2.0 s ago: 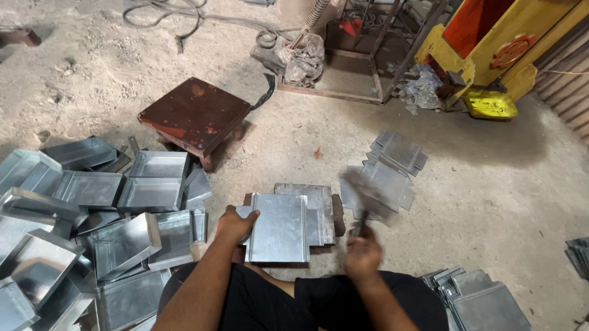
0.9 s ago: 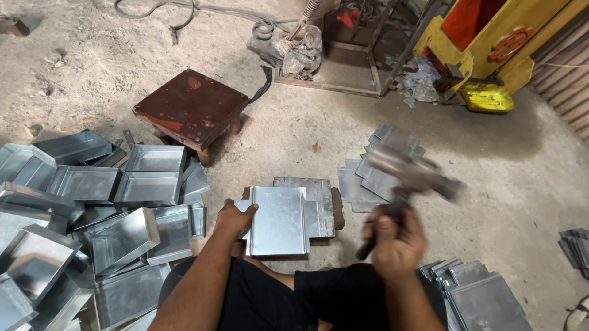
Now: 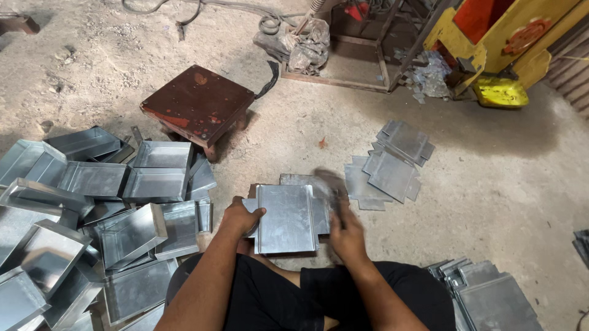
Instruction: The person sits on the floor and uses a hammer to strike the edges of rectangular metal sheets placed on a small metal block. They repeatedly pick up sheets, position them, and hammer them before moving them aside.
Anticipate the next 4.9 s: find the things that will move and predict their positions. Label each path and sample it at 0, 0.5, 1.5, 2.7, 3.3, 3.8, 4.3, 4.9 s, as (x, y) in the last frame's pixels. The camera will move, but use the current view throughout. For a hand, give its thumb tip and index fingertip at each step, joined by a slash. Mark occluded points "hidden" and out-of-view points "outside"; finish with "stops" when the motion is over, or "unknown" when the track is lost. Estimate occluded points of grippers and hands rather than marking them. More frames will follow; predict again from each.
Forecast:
hammer: (333, 198) (396, 196) (358, 160) (365, 163) (359, 168) (325, 204) (361, 214) (388, 215)
right hand: (332, 213)/(338, 196) (371, 209)/(383, 196) (357, 192)/(365, 172) (363, 189)/(375, 169) (359, 199)/(372, 181) (332, 225)/(336, 211) (349, 225)/(357, 215) (367, 220)/(371, 213)

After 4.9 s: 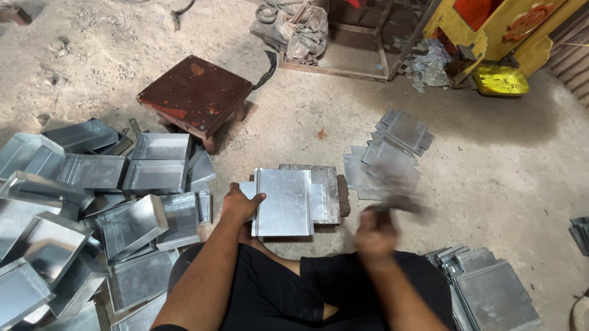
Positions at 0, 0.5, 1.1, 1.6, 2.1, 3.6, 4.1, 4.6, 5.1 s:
hammer: (387, 202) (460, 173) (486, 168) (412, 144) (339, 176) (434, 193) (422, 156) (362, 163) (329, 200)
left hand: (265, 197)/(233, 187) (264, 196)/(232, 187) (263, 193)/(229, 187) (261, 193)/(230, 186) (260, 190)/(230, 184) (259, 189)/(231, 184) (257, 189)/(229, 185) stops
right hand: (365, 208)/(369, 201) (410, 205)/(427, 186) (423, 196)/(439, 176) (391, 180)/(404, 162) (343, 207)/(356, 187) (386, 213)/(399, 194) (394, 202)/(411, 184) (362, 202)/(374, 181) (335, 223)/(342, 204)

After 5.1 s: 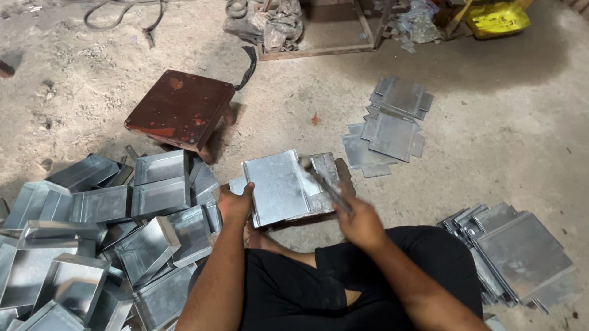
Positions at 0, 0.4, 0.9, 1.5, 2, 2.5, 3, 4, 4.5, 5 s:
hammer: (324, 185) (377, 190) (395, 152) (400, 160) (362, 135) (341, 156) (321, 196) (400, 195) (359, 168) (341, 177)
notched metal sheet with folded edges: (276, 188) (275, 188) (274, 187) (273, 185) (272, 183) stops
left hand: (252, 184)/(224, 188) (251, 184)/(225, 187) (244, 185)/(227, 183) (243, 182)/(227, 181) (239, 184)/(226, 182) (238, 182)/(223, 181) (237, 181)/(225, 180) stops
right hand: (334, 206)/(338, 185) (360, 203)/(367, 196) (374, 186)/(380, 172) (374, 186)/(380, 177) (364, 182)/(376, 158) (350, 187)/(357, 165) (334, 219)/(337, 198) (372, 200)/(377, 188) (355, 195)/(363, 178) (342, 204)/(348, 194)

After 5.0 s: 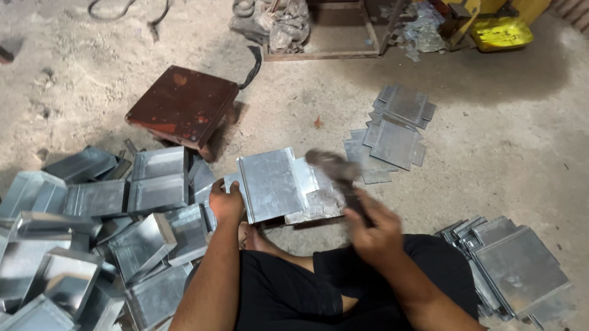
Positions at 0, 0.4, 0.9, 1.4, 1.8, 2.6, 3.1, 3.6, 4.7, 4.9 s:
hammer: (346, 186) (324, 217) (326, 220) (354, 192) (323, 185) (339, 178) (328, 187) (327, 198) (352, 214) (348, 211)
notched metal sheet with folded edges: (271, 185) (270, 186) (271, 188) (271, 196) (270, 196) (271, 196) (270, 196) (270, 196) (267, 200) (268, 187)
left hand: (235, 182)/(225, 180) (234, 184)/(224, 181) (240, 184)/(224, 188) (246, 188)/(218, 181) (245, 187)/(217, 178) (245, 187)/(218, 178) (245, 187)/(217, 179) (244, 187)/(217, 177) (232, 194)/(228, 191) (233, 188)/(231, 183)
right hand: (346, 213)/(352, 204) (329, 234)/(329, 218) (330, 239)/(330, 226) (360, 212)/(361, 198) (330, 194)/(331, 183) (342, 194)/(343, 176) (334, 202)/(334, 192) (334, 207)/(336, 199) (356, 211)/(347, 222) (352, 209)/(343, 219)

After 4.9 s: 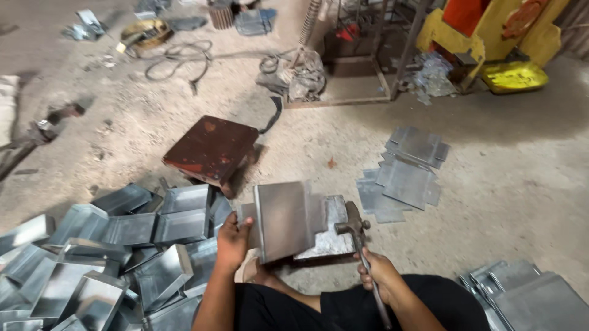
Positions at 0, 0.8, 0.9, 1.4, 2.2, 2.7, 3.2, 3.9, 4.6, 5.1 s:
hammer: (361, 248) (366, 246) (366, 242) (368, 240) (430, 214) (400, 176) (360, 165) (428, 155) (387, 167) (347, 175)
notched metal sheet with folded edges: (283, 221) (306, 223) (305, 221) (289, 227) (296, 235) stops
left hand: (250, 220)/(249, 215) (275, 227)/(243, 228) (280, 224)/(244, 229) (265, 230)/(257, 231) (281, 225)/(249, 225) (281, 224)/(251, 223) stops
right hand: (364, 246)/(356, 256) (369, 245)/(360, 251) (368, 244)/(358, 250) (364, 244)/(360, 250) (374, 199)/(386, 185) (369, 199)/(376, 193) (359, 200)/(363, 193) (415, 185)/(407, 174) (376, 193)/(376, 177) (353, 201)/(358, 186)

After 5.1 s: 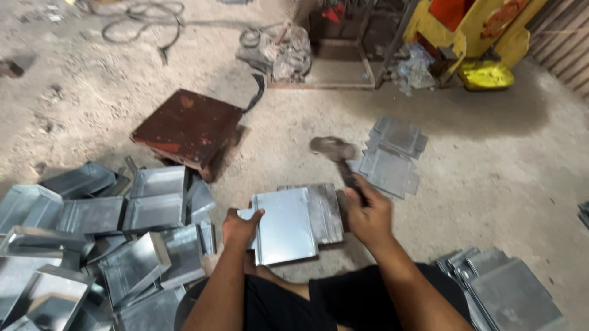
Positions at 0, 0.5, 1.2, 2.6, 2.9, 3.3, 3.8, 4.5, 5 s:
hammer: (343, 167) (333, 187) (335, 170) (398, 172) (323, 218) (418, 190) (377, 161) (417, 175) (386, 158)
notched metal sheet with folded edges: (284, 226) (283, 225) (282, 224) (284, 222) (285, 223) (283, 222) (277, 221) (278, 219) (276, 216)
left hand: (264, 214)/(237, 214) (261, 210)/(235, 213) (258, 210)/(234, 213) (260, 209)/(235, 212) (261, 208)/(234, 212) (258, 208)/(233, 213) (253, 208)/(229, 213) stops
right hand: (349, 194)/(353, 179) (339, 206)/(344, 195) (340, 194)/(345, 179) (381, 205)/(387, 187) (333, 229)/(337, 212) (395, 217)/(397, 204) (373, 198)/(387, 175) (390, 206)/(395, 190) (381, 197)/(385, 179)

